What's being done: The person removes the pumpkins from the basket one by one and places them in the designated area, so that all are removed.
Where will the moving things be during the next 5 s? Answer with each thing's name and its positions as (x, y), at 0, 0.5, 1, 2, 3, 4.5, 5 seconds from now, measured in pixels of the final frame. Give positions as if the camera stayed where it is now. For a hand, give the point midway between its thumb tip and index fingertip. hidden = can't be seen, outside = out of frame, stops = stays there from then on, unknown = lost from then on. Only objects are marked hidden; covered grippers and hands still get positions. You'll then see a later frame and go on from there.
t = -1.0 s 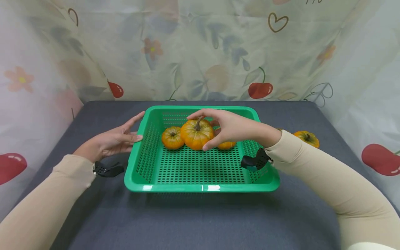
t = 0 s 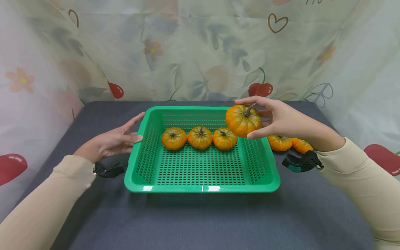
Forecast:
small orange pumpkin: (243, 120) (268, 118) (283, 118) (321, 124) (331, 136) hidden hidden
right hand: (240, 120) (264, 118) (279, 117) (312, 120) (325, 130) unknown

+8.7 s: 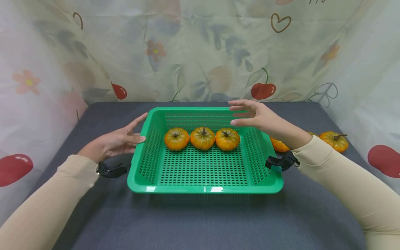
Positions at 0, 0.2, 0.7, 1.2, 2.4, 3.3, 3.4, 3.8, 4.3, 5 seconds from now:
small orange pumpkin: (227, 140) (227, 140) (227, 140) (227, 141) (226, 143) (229, 129) (231, 128) (240, 123) (261, 120) (288, 121)
right hand: (229, 113) (222, 117) (218, 126) (219, 134) (221, 142) (226, 129) (227, 127) (236, 121) (255, 118) (283, 119)

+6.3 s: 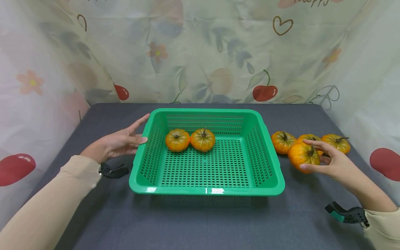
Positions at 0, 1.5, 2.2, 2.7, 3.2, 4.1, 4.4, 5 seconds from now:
small orange pumpkin: (304, 158) (294, 168) stops
right hand: (298, 151) (286, 161) (286, 161) (289, 160) (295, 154) (290, 123) (278, 116) (242, 109)

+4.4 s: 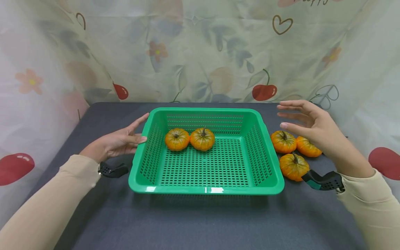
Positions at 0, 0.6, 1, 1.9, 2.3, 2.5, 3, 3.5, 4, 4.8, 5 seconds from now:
small orange pumpkin: (202, 140) (202, 140) (202, 140) (202, 140) (202, 140) (202, 141) (201, 142) (202, 141) (204, 135) (212, 124) (218, 121)
right hand: (278, 116) (241, 108) (222, 112) (203, 126) (199, 134) (199, 137) (199, 140) (199, 140) (200, 135) (209, 124) (215, 120)

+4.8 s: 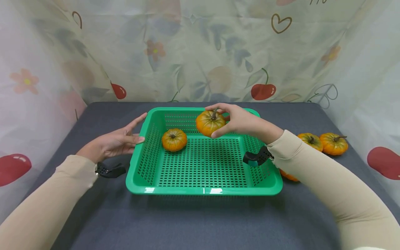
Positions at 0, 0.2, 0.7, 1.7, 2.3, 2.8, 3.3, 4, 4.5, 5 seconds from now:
small orange pumpkin: (211, 124) (217, 120) (236, 116) (285, 132) (312, 142) (329, 154) (327, 166) (323, 169) stops
right hand: (208, 123) (214, 120) (232, 116) (282, 130) (306, 139) (321, 149) (320, 159) (315, 164) (315, 163) unknown

